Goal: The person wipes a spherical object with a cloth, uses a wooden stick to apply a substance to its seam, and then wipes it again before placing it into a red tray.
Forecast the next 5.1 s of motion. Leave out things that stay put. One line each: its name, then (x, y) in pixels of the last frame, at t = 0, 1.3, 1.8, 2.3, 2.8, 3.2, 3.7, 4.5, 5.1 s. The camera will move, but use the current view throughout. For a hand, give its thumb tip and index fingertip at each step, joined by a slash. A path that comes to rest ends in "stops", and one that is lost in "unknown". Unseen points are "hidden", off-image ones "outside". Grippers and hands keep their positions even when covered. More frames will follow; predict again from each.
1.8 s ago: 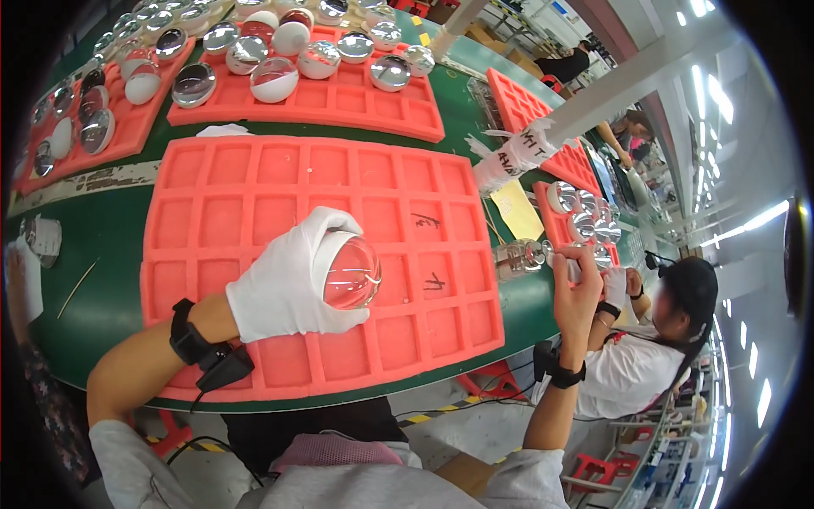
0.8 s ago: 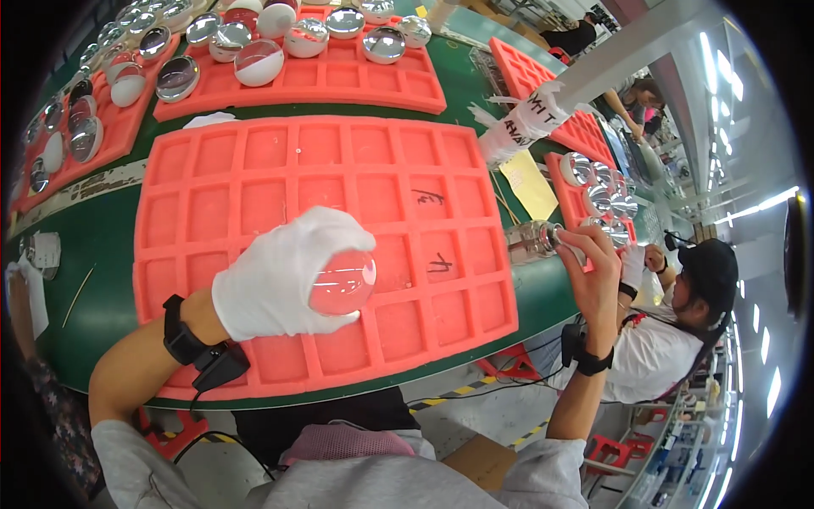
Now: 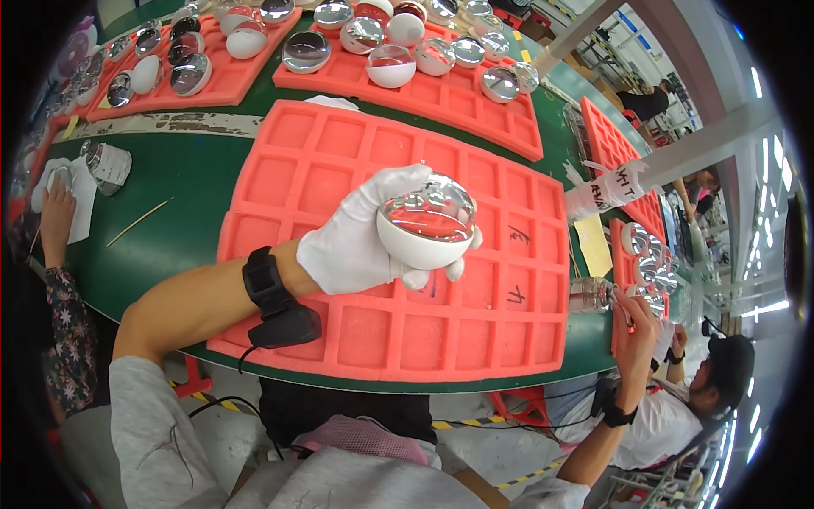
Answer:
white and clear sphere: (426, 223) (446, 235) (448, 290) (452, 300) (457, 289) (459, 291) (448, 286) (435, 291) (435, 281)
small white cloth: (627, 305) (510, 224) (490, 270) (497, 286) (500, 325) (501, 336) (491, 319) (497, 283) (487, 308)
left hand: (414, 157)/(474, 205) (467, 241)/(470, 226) (450, 324)/(456, 274) (453, 325)/(462, 274) (452, 320)/(459, 267) (446, 324)/(457, 274) (443, 312)/(464, 254) (434, 318)/(463, 262) (434, 325)/(471, 256)
right hand: (622, 306)/(623, 291) (493, 235)/(488, 212) (478, 272)/(476, 258) (478, 293)/(476, 281) (463, 306)/(476, 308) (466, 319)/(478, 319) (463, 313)/(473, 312) (463, 296)/(478, 292) (455, 315)/(469, 309)

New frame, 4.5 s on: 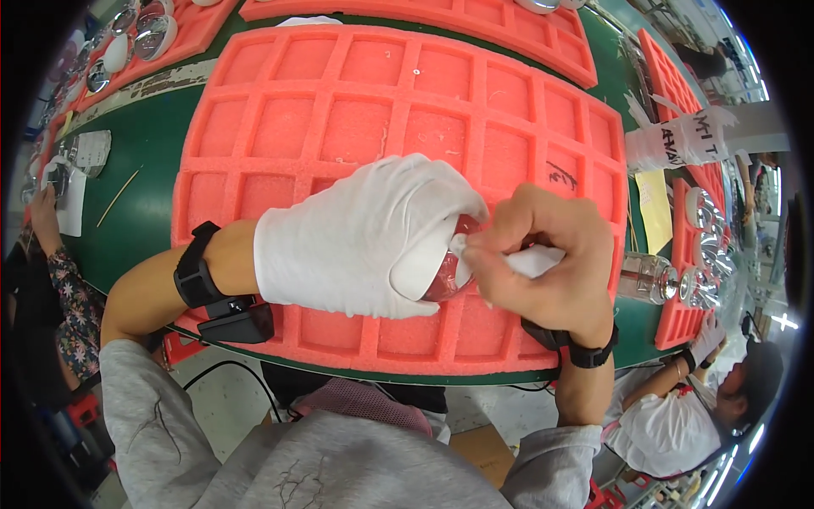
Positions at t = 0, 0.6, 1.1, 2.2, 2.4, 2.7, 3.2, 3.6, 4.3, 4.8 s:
white and clear sphere: (431, 260) (428, 248) (424, 258) (425, 266) (419, 280) (420, 256) (420, 251) (410, 266) (417, 250) (418, 248)
small white cloth: (519, 261) (501, 296) (500, 297) (507, 300) (504, 317) (488, 314) (520, 260) (502, 283) (519, 220) (518, 245)
left hand: (429, 295)/(473, 220) (425, 308)/(482, 213) (416, 310)/(477, 218) (423, 315)/(487, 240) (422, 321)/(479, 244) (416, 334)/(479, 228) (418, 305)/(474, 217) (414, 310)/(465, 249) (402, 317)/(466, 215) (406, 318)/(468, 206)
right hand: (465, 274)/(488, 272) (453, 301)/(472, 296) (454, 283)/(475, 285) (448, 293)/(462, 295) (451, 295)/(470, 293) (440, 315)/(461, 306) (490, 263)/(507, 255) (472, 289)/(478, 281) (493, 228)/(494, 219) (486, 262)/(489, 254)

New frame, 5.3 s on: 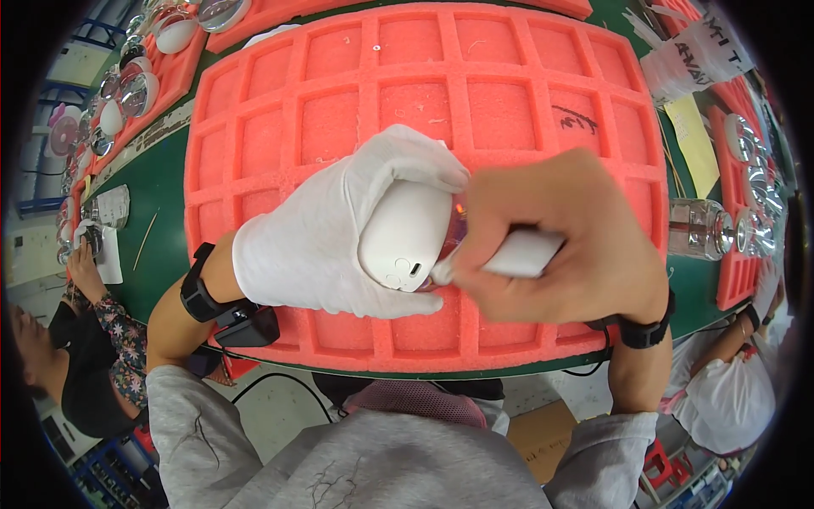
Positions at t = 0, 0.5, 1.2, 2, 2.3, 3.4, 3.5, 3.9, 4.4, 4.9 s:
white and clear sphere: (411, 237) (422, 241) (413, 218) (438, 237) (439, 237) (436, 240) (437, 240) (434, 244) (440, 241) (439, 237)
small white cloth: (514, 255) (566, 173) (546, 118) (529, 120) (539, 137) (520, 130) (524, 130) (520, 134) (507, 135) (507, 135)
left hand: (418, 311)/(457, 182) (406, 297)/(466, 190) (437, 295)/(461, 175) (439, 295)/(481, 208) (442, 297)/(484, 209) (437, 299)/(483, 208) (437, 301)/(484, 208) (438, 303)/(483, 211) (439, 298)/(483, 210) (439, 299)/(481, 194)
right hand: (478, 258)/(492, 248) (513, 190)/(524, 175) (546, 133)/(547, 106) (558, 128)/(550, 103) (542, 145)/(540, 116) (551, 156)/(537, 120) (552, 155)/(542, 118) (548, 157)/(535, 114) (596, 79)/(552, 41) (620, 126)/(535, 169)

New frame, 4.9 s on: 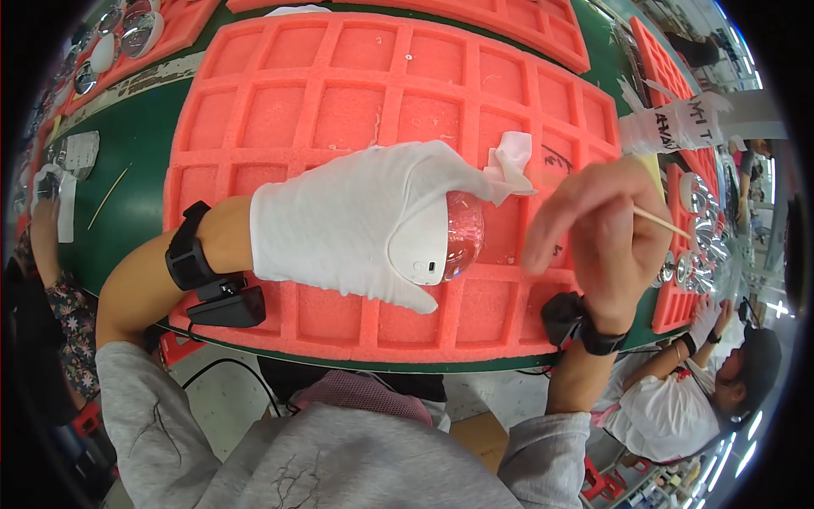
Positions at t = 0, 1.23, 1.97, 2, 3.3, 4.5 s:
white and clear sphere: (436, 238) (423, 243) stops
thin wooden stick: (651, 218) (555, 200) (558, 202) (558, 207) (544, 176) (499, 146)
left hand: (428, 294)/(479, 207) (426, 292)/(465, 215) (421, 302)/(459, 208) (421, 301)/(461, 207) (425, 293)/(454, 223) (424, 300)/(449, 237)
right hand: (617, 181)/(549, 197) (490, 210)/(476, 223) (503, 190)/(479, 237) (497, 196)/(475, 237) (471, 183)/(460, 208) (469, 146)/(460, 206)

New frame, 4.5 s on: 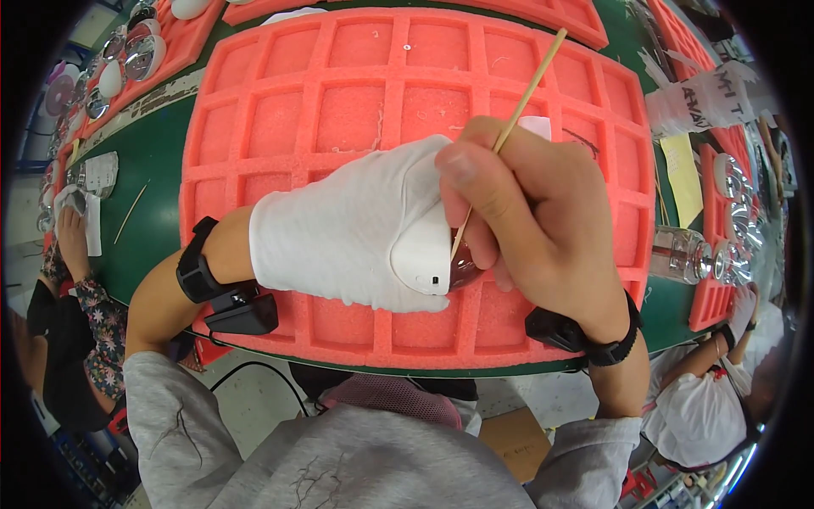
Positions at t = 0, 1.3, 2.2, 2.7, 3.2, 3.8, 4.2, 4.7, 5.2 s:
white and clear sphere: (436, 249) (441, 233) (446, 230) (445, 231) (443, 234) (453, 238) (451, 250) (450, 238) (449, 242)
thin wooden stick: (505, 136) (532, 321) (582, 281) (557, 305) (591, 269) (601, 214) (640, 197) (459, 310) (455, 314)
left hand: (440, 306)/(465, 238) (436, 285)/(478, 198) (438, 284)/(475, 197) (441, 284)/(478, 199) (435, 288)/(475, 196) (447, 298)/(496, 193) (446, 302)/(496, 217) (435, 280)/(496, 204) (433, 273)/(497, 205)
right hand: (469, 140)/(469, 207) (421, 313)/(454, 262) (438, 297)/(473, 246) (428, 290)/(460, 251) (431, 283)/(458, 251) (646, 130)/(586, 37) (643, 212)/(630, 148) (467, 325)/(474, 281) (454, 323)/(464, 281)

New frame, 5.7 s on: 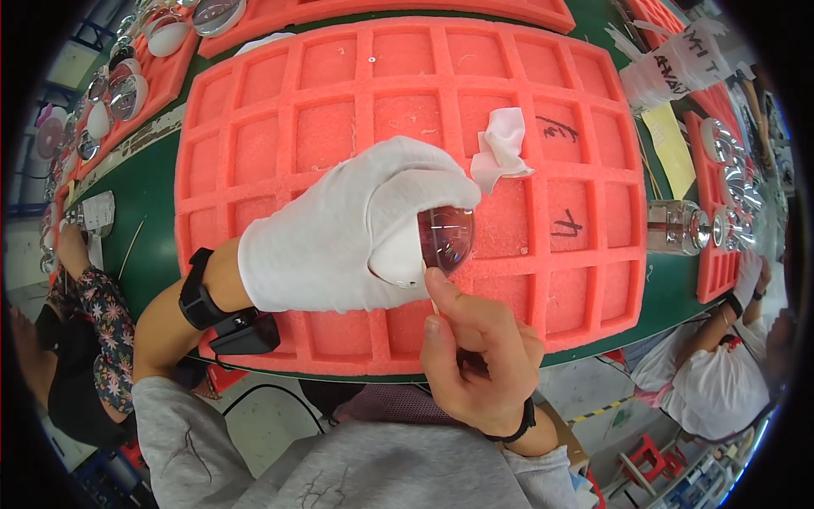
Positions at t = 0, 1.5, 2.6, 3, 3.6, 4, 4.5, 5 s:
white and clear sphere: (421, 242) (426, 243) (433, 244) (434, 242) (438, 238) (438, 241) (431, 245) (431, 241)
thin wooden stick: (434, 307) (444, 320) (450, 302) (452, 308) (455, 304) (456, 307) (450, 309) (449, 293)
right hand: (437, 316)/(435, 280) (441, 323)/(442, 297) (453, 314)/(448, 289) (458, 314)/(451, 292) (457, 313)/(452, 281) (462, 314)/(452, 286) (456, 312)/(447, 284) (455, 311)/(445, 278)

